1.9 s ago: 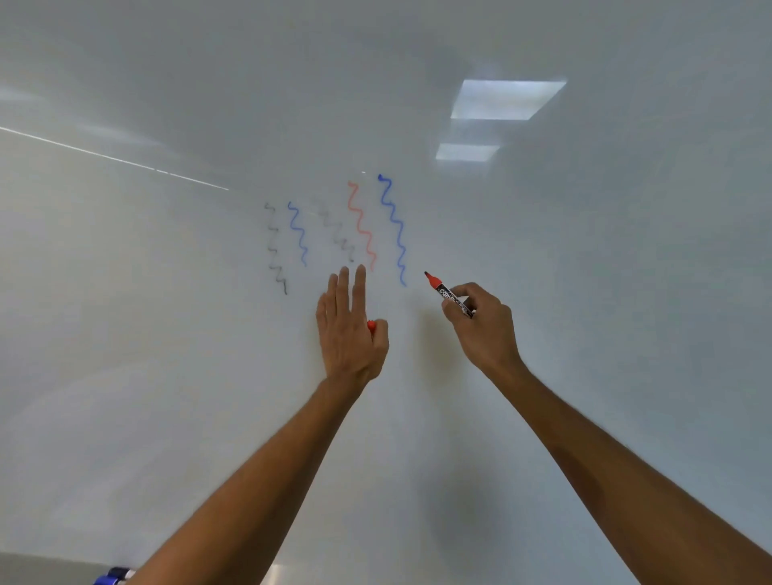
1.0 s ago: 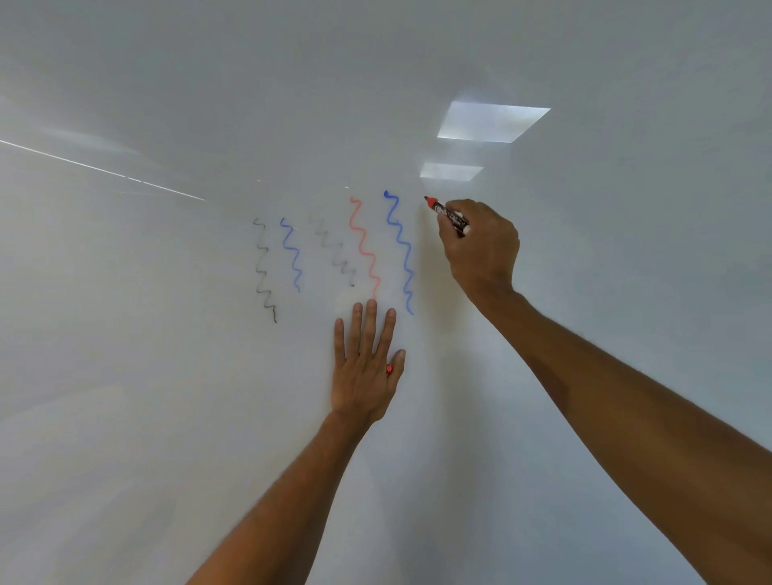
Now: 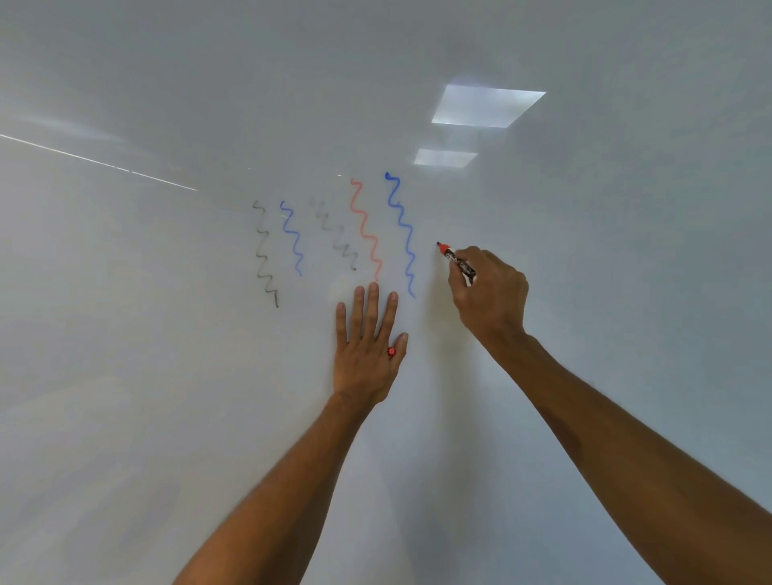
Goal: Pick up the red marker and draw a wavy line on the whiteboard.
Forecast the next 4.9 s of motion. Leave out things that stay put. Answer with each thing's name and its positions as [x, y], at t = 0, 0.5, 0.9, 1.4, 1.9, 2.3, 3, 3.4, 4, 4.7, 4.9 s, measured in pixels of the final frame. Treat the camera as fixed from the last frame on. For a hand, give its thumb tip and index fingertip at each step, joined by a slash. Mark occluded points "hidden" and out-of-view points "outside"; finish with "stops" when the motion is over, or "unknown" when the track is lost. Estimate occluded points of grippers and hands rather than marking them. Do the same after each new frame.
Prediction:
red whiteboard marker: [457, 262] [466, 306] [476, 316] [455, 329] [431, 362] [430, 361] [444, 361] [456, 362] [466, 375] [707, 580] outside
red marker cap: [391, 351] [392, 351] [389, 353] [383, 350] [376, 346] [390, 351] [406, 350] [425, 357] [434, 369] [673, 542] outside
left hand: [400, 334]/[384, 293] [400, 335]/[385, 294] [398, 337]/[384, 294] [376, 315]/[401, 317] [379, 326]/[414, 330] [394, 331]/[426, 342] [397, 338]/[406, 357] [419, 348]/[419, 364] [428, 362]/[427, 367] [646, 547]/[635, 530] outside
right hand: [452, 266]/[455, 264] [466, 308]/[468, 306] [473, 315]/[474, 309] [462, 333]/[459, 328] [433, 359]/[431, 351] [434, 360]/[432, 354] [460, 362]/[460, 362] [472, 359]/[481, 372] [496, 385]/[492, 385] outside outside

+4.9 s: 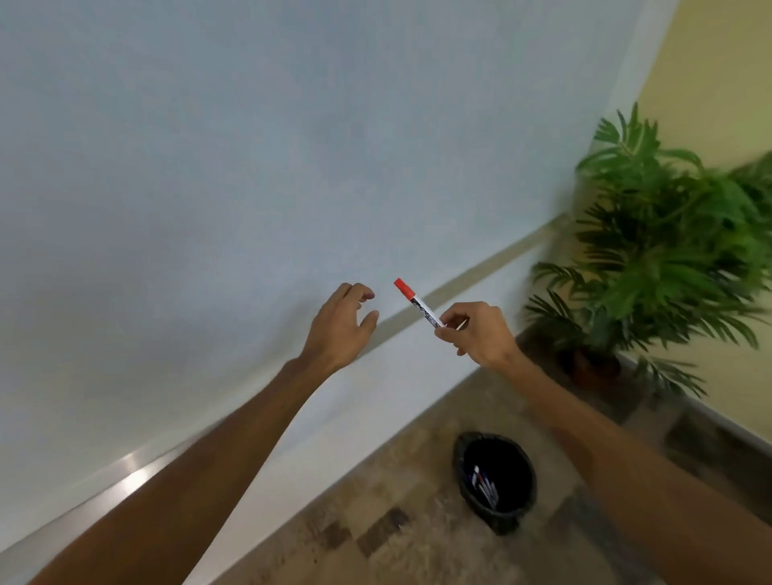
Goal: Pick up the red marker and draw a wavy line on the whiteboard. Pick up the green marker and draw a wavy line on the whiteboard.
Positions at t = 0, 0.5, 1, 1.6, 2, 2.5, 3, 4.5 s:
red whiteboard marker: [421, 305] [512, 396] [517, 464] [502, 480] [498, 470] hidden hidden hidden
red marker cap: [402, 286] [503, 376] [509, 447] [490, 467] [489, 463] hidden hidden hidden
green whiteboard marker: [276, 399] [276, 399] [276, 399] [276, 399] [276, 399] [276, 399] [276, 399] [294, 388]
left hand: [374, 312]/[371, 297] [472, 394]/[470, 377] [488, 452]/[488, 428] [484, 470]/[483, 446] [482, 462]/[474, 434] [426, 435]/[412, 401] [303, 433]/[280, 398] [217, 428]/[193, 408]
right hand: [442, 334]/[443, 330] [521, 419]/[521, 421] [529, 483]/[533, 489] [515, 485]/[517, 477] [510, 463]/[511, 453] [462, 427]/[458, 414] [356, 396]/[353, 385] [253, 414]/[240, 407]

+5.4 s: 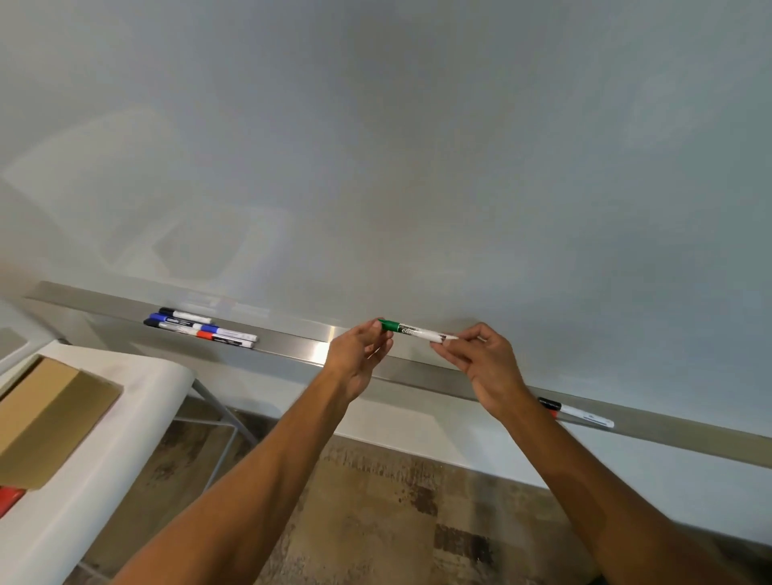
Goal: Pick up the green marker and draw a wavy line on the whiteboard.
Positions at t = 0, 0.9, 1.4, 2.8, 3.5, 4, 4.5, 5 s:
green whiteboard marker: [419, 332] [383, 214] [371, 97] outside hidden hidden outside outside
green marker cap: [388, 324] [353, 190] [323, 60] outside [383, 6] stops
left hand: [380, 329]/[384, 326] [343, 175]/[351, 175] [303, 33]/[305, 32] outside outside outside outside outside
right hand: [444, 345]/[458, 337] [381, 216]/[378, 233] [375, 120]/[369, 157] outside unknown

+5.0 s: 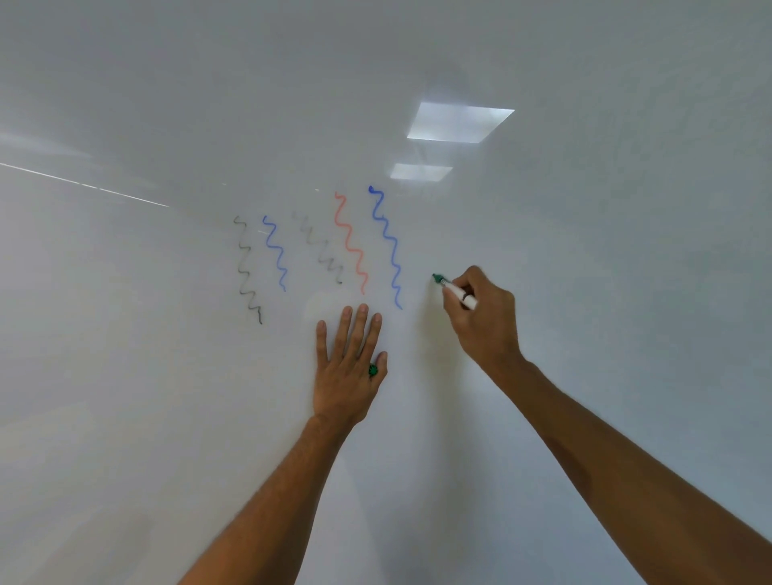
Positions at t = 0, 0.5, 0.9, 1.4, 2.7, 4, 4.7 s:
green whiteboard marker: [456, 291] [461, 318] [482, 330] [436, 351] [432, 353] [497, 431] outside
green marker cap: [373, 370] [373, 369] [375, 366] [353, 340] [398, 340] [476, 416] outside
left hand: [380, 353]/[370, 315] [380, 354]/[370, 314] [383, 346]/[371, 310] [354, 323]/[379, 315] [385, 324]/[414, 339] [478, 396]/[466, 407] outside
right hand: [449, 290]/[458, 296] [456, 319]/[463, 324] [471, 334]/[474, 329] [453, 352]/[441, 348] [457, 359]/[445, 351] [511, 454]/[519, 457] outside

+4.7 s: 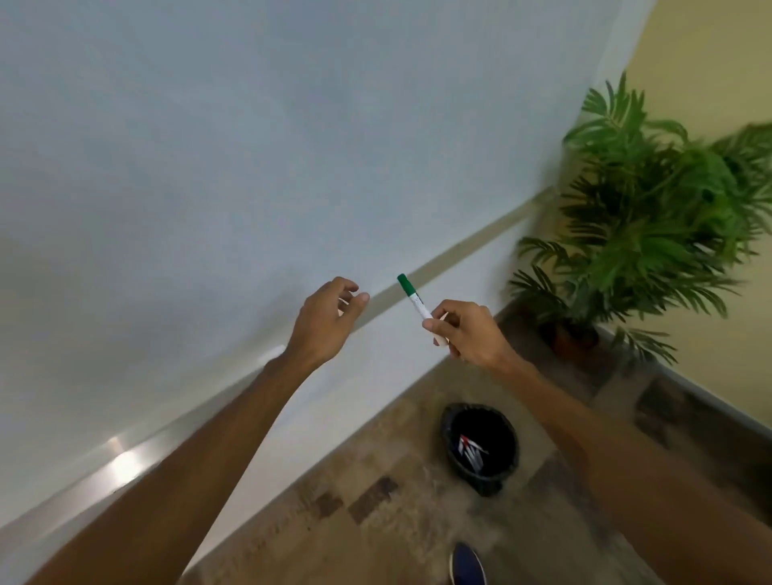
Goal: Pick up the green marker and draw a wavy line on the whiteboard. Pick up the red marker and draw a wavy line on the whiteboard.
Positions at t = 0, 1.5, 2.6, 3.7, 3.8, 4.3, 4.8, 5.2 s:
green whiteboard marker: [420, 305] [481, 449] hidden hidden hidden hidden hidden hidden
green marker cap: [405, 283] [469, 446] hidden hidden hidden hidden hidden hidden
red whiteboard marker: [283, 373] [283, 373] [283, 373] [283, 373] [283, 373] [275, 381] [275, 381] [245, 366]
red marker cap: [305, 358] [305, 358] [305, 358] hidden hidden hidden hidden [259, 386]
left hand: [368, 298]/[362, 296] [473, 440]/[464, 423] [421, 401]/[407, 378] [256, 404]/[234, 382] [255, 401]/[233, 382] [250, 403]/[234, 392] [251, 405]/[237, 396] [236, 397]/[216, 391]
right hand: [431, 325]/[441, 332] [491, 450]/[495, 446] [446, 403]/[445, 385] [287, 375]/[285, 369] [284, 376]/[283, 370] [282, 376]/[275, 375] [276, 379]/[267, 372] [235, 363]/[238, 350]

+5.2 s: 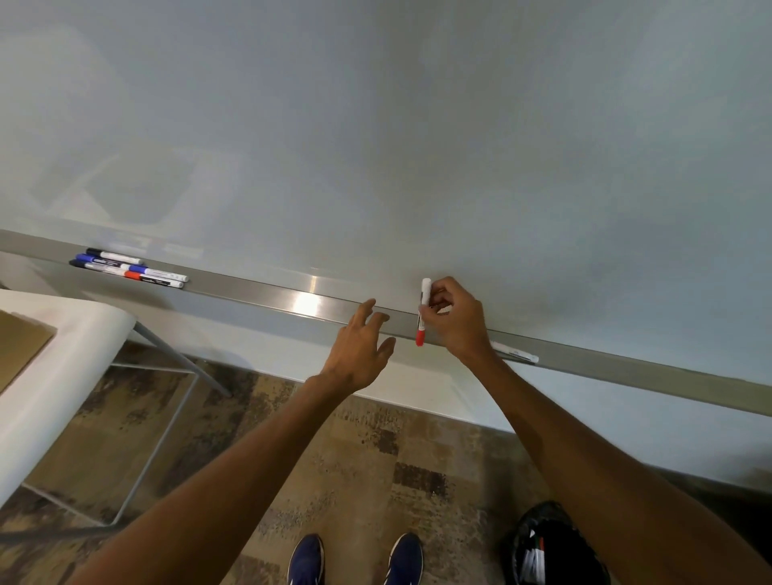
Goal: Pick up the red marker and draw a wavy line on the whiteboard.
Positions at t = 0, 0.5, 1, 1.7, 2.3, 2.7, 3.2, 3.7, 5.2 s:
red whiteboard marker: [423, 311] [363, 289] [288, 231] [239, 139] [247, 89] outside outside hidden outside
red marker cap: [420, 339] [330, 282] [250, 213] [189, 115] [119, 22] outside outside outside outside
left hand: [397, 335]/[387, 313] [326, 284]/[335, 281] [250, 204]/[260, 204] [189, 97]/[194, 104] [121, 20]/[135, 23] outside outside outside outside
right hand: [419, 305]/[430, 296] [372, 303]/[383, 296] [285, 230]/[278, 243] [222, 138]/[229, 162] [244, 94]/[234, 115] outside unknown

